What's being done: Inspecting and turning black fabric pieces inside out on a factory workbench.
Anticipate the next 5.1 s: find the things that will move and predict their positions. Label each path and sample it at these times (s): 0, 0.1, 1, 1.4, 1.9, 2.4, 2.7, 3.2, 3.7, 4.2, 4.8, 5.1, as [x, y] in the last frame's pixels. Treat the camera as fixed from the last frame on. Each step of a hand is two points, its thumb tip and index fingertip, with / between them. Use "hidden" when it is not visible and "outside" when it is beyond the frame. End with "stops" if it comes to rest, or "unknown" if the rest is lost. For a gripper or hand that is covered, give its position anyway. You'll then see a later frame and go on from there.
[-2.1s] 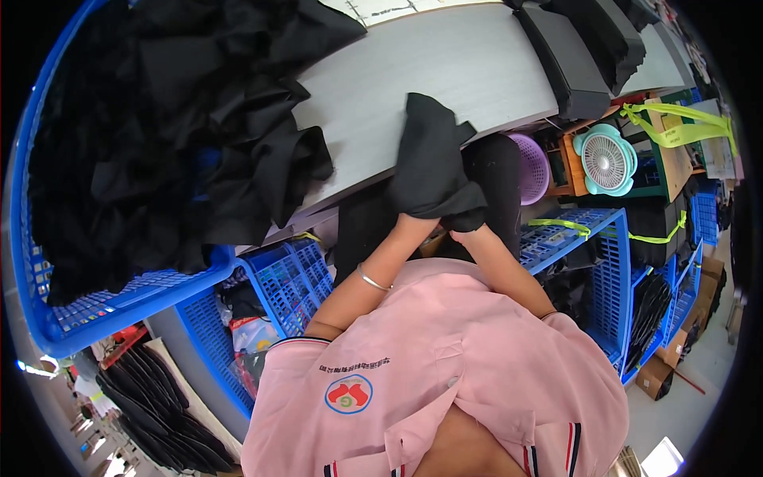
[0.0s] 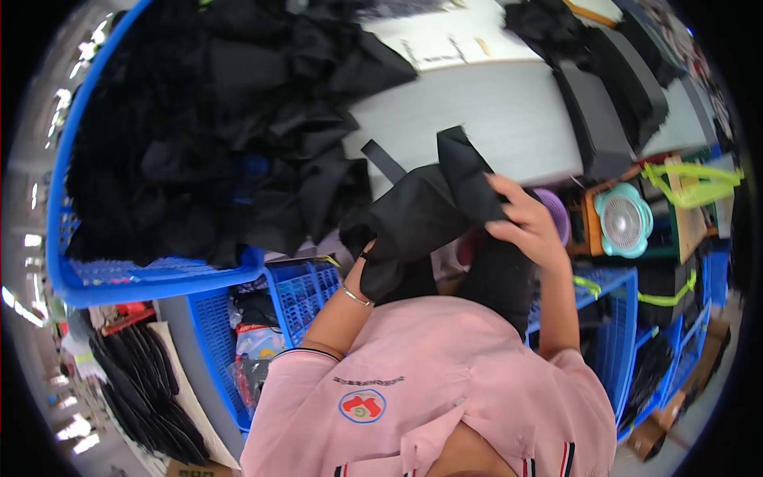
black fabric sleeve with loop: [424, 207] [428, 199] [463, 120] [472, 108] [480, 121] [480, 121] [480, 121] [480, 121] [480, 121] [480, 121] [491, 117] [511, 151]
dark gray padded insert: [598, 117] [598, 117] [598, 117] [598, 117] [598, 117] [598, 117] [591, 126] [611, 149] [569, 252] [520, 257] [521, 227] hidden
left hand: [399, 247]/[404, 222] [387, 226]/[396, 207] [427, 144]/[423, 122] [405, 148]/[423, 115] [443, 166]/[430, 134] [488, 216]/[491, 197] [487, 229]/[491, 213] [517, 216]/[526, 208] [511, 223]/[540, 223] [488, 224]/[494, 214] [469, 173]/[487, 159] [504, 232]/[524, 214]
right hand: [496, 226]/[498, 215] [515, 224]/[520, 216] [447, 165]/[462, 157] [500, 156]/[507, 150] [582, 132]/[595, 127] [569, 140]/[581, 137] [573, 138]/[579, 137] [585, 187]/[587, 160] [525, 286]/[530, 264] [495, 284]/[507, 252] [504, 231]/[508, 201] [501, 196]/[502, 177]

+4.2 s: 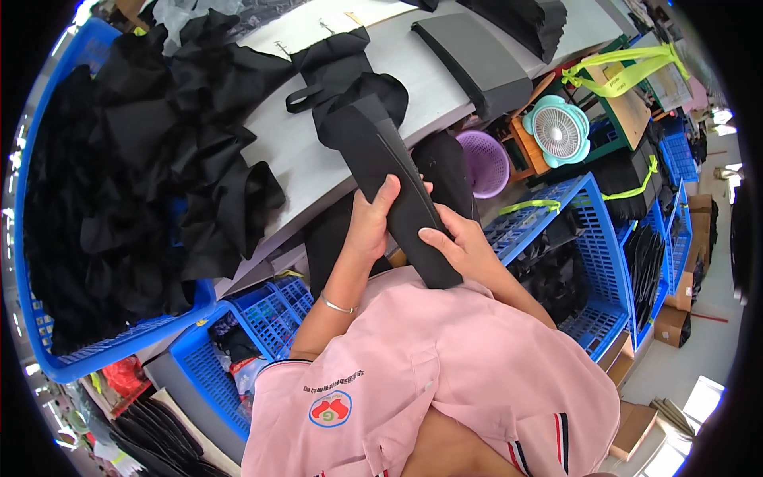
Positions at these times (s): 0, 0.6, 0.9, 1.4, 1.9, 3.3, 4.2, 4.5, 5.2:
black fabric sleeve with loop: [341, 79] [360, 74] [390, 97] [405, 103] [396, 109] [380, 106] [370, 127] [371, 149] [387, 173]
dark gray padded insert: [396, 185] [399, 155] hidden hidden hidden hidden hidden hidden hidden
left hand: [389, 174]/[400, 164] [364, 135]/[377, 115] [415, 176]/[426, 150] [396, 172]/[378, 123] [394, 183]/[392, 135] [372, 180]/[381, 180] [355, 157]/[362, 146] [376, 140]/[373, 103] [361, 159]/[318, 135]
right hand: [425, 231]/[427, 195] [419, 177]/[413, 146] [407, 145]/[403, 128] [421, 123]/[410, 111] [418, 126]/[404, 119] [376, 164]/[374, 144] [365, 205]/[362, 187] [369, 219]/[362, 200] [417, 155]/[408, 162]

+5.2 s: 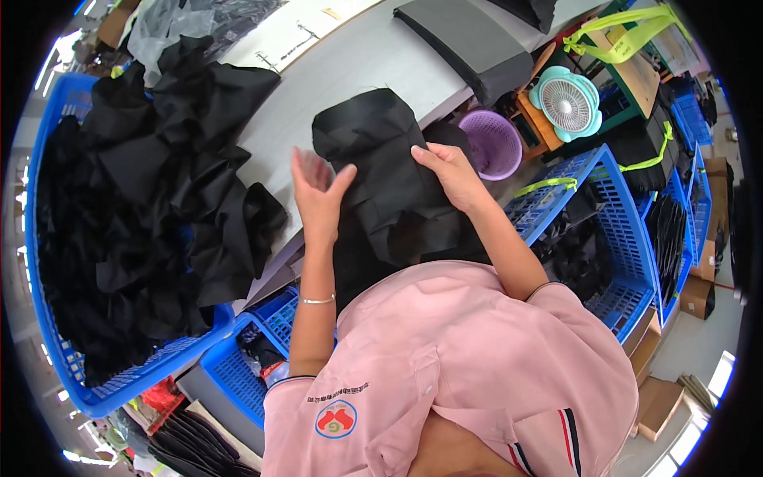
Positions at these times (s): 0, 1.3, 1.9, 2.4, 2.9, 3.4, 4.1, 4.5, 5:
black fabric sleeve with loop: [387, 173] [576, 238] hidden hidden hidden hidden hidden hidden hidden
black fabric sleeve with loop: hidden hidden [244, 223] [263, 178] [381, 155] [435, 178] [421, 106] [327, 155] [392, 182]
left hand: [354, 166]/[308, 146] [403, 202]/[406, 189] [281, 232]/[268, 226] [281, 193]/[274, 180] [443, 227]/[442, 212] [370, 158]/[368, 158] [406, 181]/[408, 178] [279, 122]/[291, 119] [388, 160]/[383, 154]
right hand: [413, 152]/[405, 161] [597, 253]/[601, 258] [299, 190]/[291, 172] [324, 181]/[311, 174] [349, 130]/[350, 101] [376, 152]/[364, 133] [382, 91]/[393, 96] [344, 211]/[338, 200] [395, 160]/[404, 122]

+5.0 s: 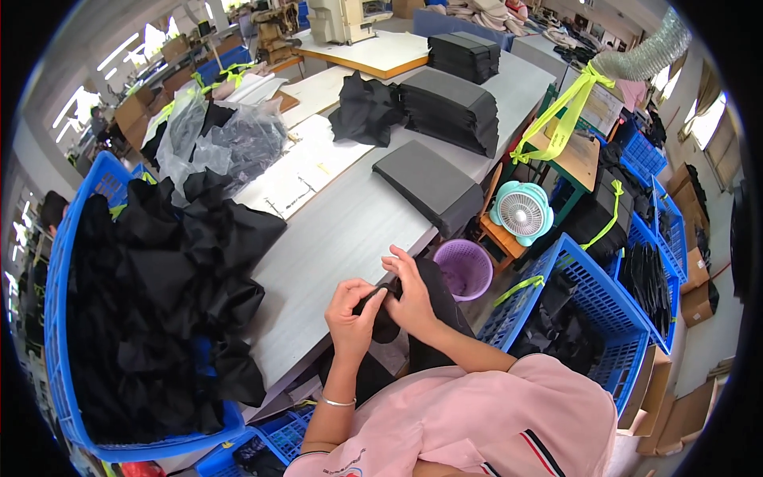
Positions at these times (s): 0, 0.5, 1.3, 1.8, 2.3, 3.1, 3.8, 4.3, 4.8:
black fabric sleeve with loop: [381, 310] [372, 356] [351, 339] [331, 359] [359, 337] [331, 335] [339, 331] [316, 284] [330, 256]
left hand: [378, 294]/[373, 290] [326, 307]/[342, 304] [386, 371]/[383, 367] [325, 304]/[324, 294] [340, 294]/[340, 287] [318, 313]/[322, 302] [321, 342]/[327, 329] [309, 321]/[311, 306] [296, 284]/[290, 269]
right hand: [382, 294]/[387, 264] [378, 303]/[364, 310] [382, 327]/[373, 330] [373, 320]/[377, 319] [379, 252]/[368, 253] [394, 280]/[391, 277] [383, 301]/[378, 296] [360, 254]/[363, 248] [346, 299]/[344, 290]

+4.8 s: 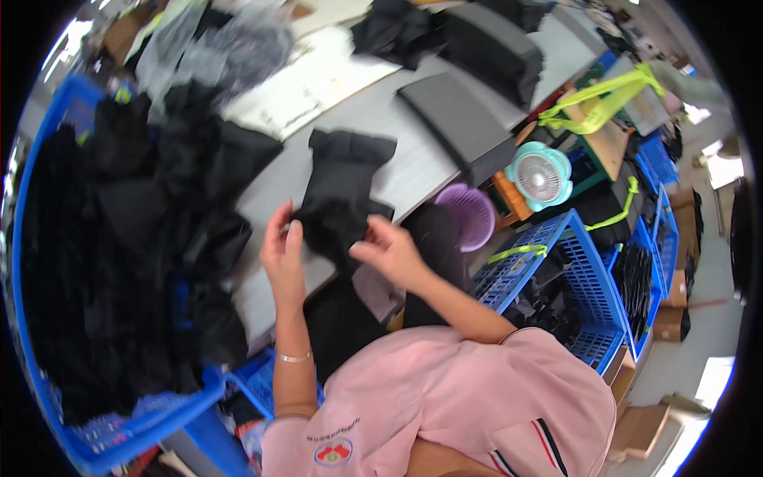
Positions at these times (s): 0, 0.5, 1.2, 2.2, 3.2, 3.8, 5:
black fabric sleeve with loop: [341, 193] [336, 186] [348, 191] [332, 172] [331, 166] [334, 181] [334, 181]
dark gray padded insert: [459, 122] [459, 122] [459, 122] [459, 122] [459, 122] [459, 122] [479, 120]
left hand: [294, 223]/[288, 203] [352, 224]/[356, 218] [334, 229]/[332, 216] [304, 231]/[284, 201] [326, 218]/[307, 208] [308, 221]/[287, 207] [399, 262]/[405, 249]
right hand: [353, 246]/[352, 234] [358, 218]/[364, 202] [362, 226]/[351, 226] [379, 189]/[379, 175] [363, 201]/[362, 182] [436, 148]/[455, 129] [474, 150]/[474, 130]

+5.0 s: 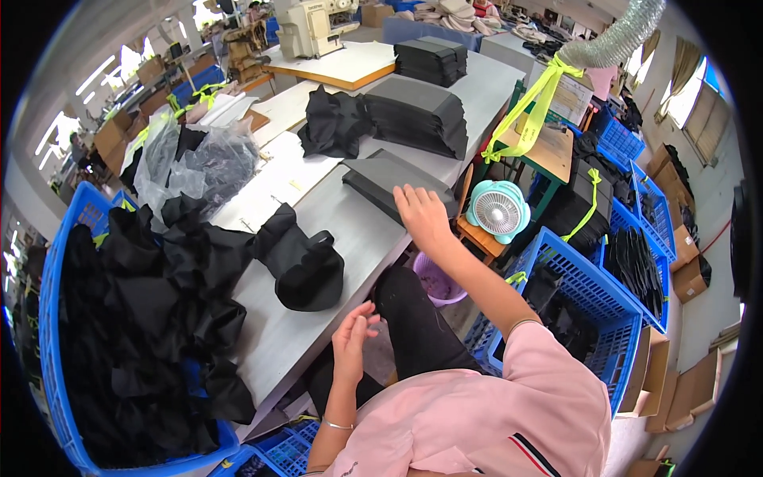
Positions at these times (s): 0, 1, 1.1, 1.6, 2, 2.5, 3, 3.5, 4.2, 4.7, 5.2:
dark gray padded insert: [403, 182] [368, 302] [349, 318] [335, 329] [371, 349] [368, 352] [375, 354] [367, 363] [315, 334] [312, 340] [317, 347]
left hand: [363, 317]/[369, 307] [376, 319]/[373, 281] [336, 327]/[346, 285] [287, 350]/[288, 317] [334, 368]/[334, 352] [323, 360]/[326, 346] [342, 377]/[342, 367] [333, 395]/[334, 372] [318, 339]/[312, 325] [303, 340]/[302, 329] [300, 354]/[304, 334]
right hand: [407, 208]/[401, 191] [400, 350]/[406, 329] [398, 348]/[402, 336] [405, 338]/[410, 332] [435, 321]/[430, 315] [423, 325]/[420, 320] [429, 326]/[431, 321] [426, 330]/[425, 324] [369, 350]/[376, 340] [424, 389]/[425, 363] [486, 476]/outside

